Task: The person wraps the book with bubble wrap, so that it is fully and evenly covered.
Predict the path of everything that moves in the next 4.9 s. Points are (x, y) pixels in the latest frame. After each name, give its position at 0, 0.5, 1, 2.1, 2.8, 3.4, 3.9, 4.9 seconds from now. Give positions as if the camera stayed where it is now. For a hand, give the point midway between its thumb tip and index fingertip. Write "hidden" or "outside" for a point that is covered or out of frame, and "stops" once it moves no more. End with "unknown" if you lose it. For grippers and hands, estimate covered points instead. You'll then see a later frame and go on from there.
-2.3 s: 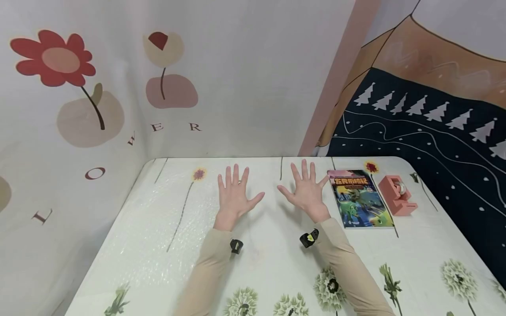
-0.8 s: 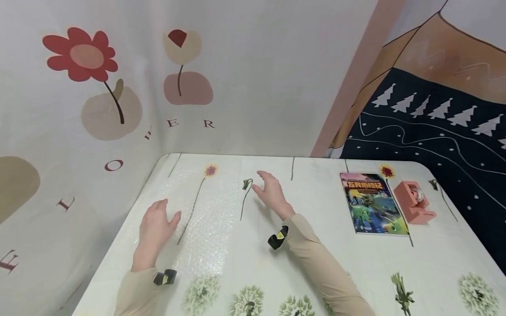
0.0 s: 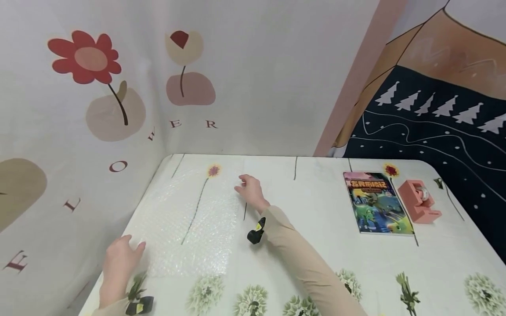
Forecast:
clear bubble wrap sheet: (190, 216) (190, 216) (189, 216) (189, 216) (200, 216) (223, 214) (249, 213) (287, 217)
left hand: (127, 242) (114, 256) (113, 256) (111, 248) (120, 240) (143, 224) (166, 210) (211, 196)
right hand: (230, 182) (230, 182) (230, 181) (228, 176) (248, 180) (277, 184) (306, 193) (351, 209)

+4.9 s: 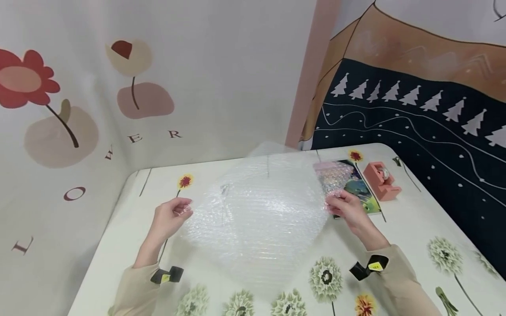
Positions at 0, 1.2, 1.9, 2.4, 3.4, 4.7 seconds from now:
clear bubble wrap sheet: (261, 216) (274, 217) stops
left hand: (183, 207) (203, 212) (204, 214) (203, 216) (261, 207) (342, 231)
right hand: (321, 199) (328, 208) (329, 207) (333, 203) (355, 198) (371, 201)

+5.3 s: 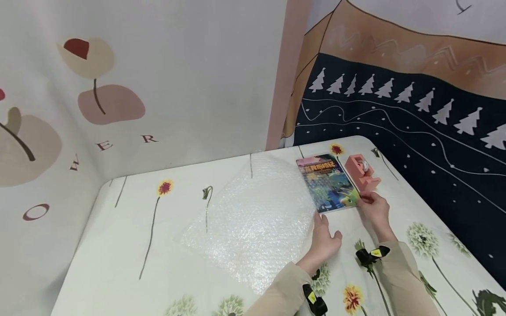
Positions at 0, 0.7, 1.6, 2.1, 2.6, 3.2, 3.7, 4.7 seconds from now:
colorful paperback book: (328, 183) (329, 185) (337, 191) (348, 194) (371, 200) (368, 200) (340, 188) (288, 184)
left hand: (326, 223) (316, 210) (320, 213) (327, 219) (343, 224) (337, 225) (311, 215) (260, 212)
right hand: (354, 197) (352, 198) (360, 204) (374, 208) (401, 226) (395, 229) (366, 216) (310, 206)

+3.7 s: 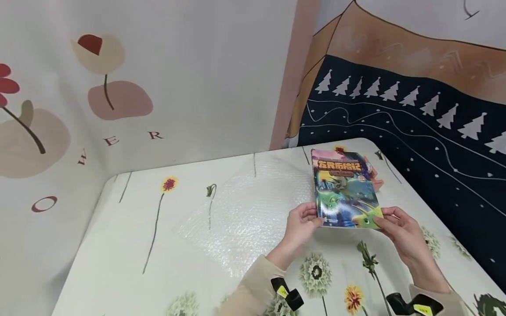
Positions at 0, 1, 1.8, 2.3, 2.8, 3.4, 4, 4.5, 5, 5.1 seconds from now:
colorful paperback book: (345, 189) (293, 184) (267, 201) (262, 208) stops
left hand: (315, 215) (264, 211) (237, 227) (232, 234) (232, 238) (229, 220) (238, 207) stops
right hand: (370, 216) (314, 206) (285, 222) (279, 231) (279, 236) (280, 239) (256, 286) (255, 292) (256, 288) (256, 285)

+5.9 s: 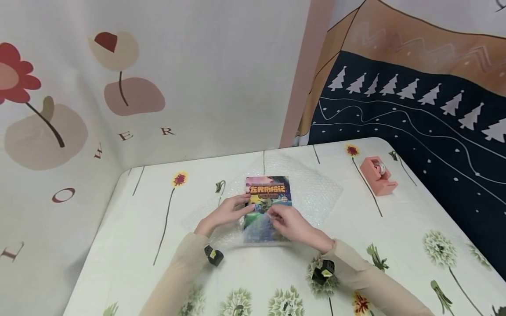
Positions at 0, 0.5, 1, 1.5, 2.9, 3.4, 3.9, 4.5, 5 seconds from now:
right hand: (262, 220) (261, 215) (261, 214) (261, 198) (273, 153) (273, 148) (268, 157) (268, 183) (268, 198)

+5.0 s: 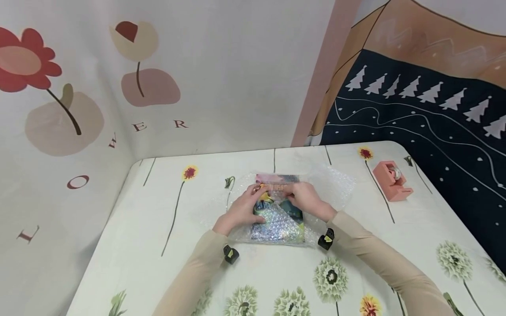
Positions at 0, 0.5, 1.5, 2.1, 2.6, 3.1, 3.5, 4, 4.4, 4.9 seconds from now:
left hand: (261, 204) (265, 212) (269, 213) unknown
right hand: (278, 197) (275, 204) (274, 210) (338, 179) (339, 189) (319, 179) (295, 172) (270, 177) (263, 182) (263, 184)

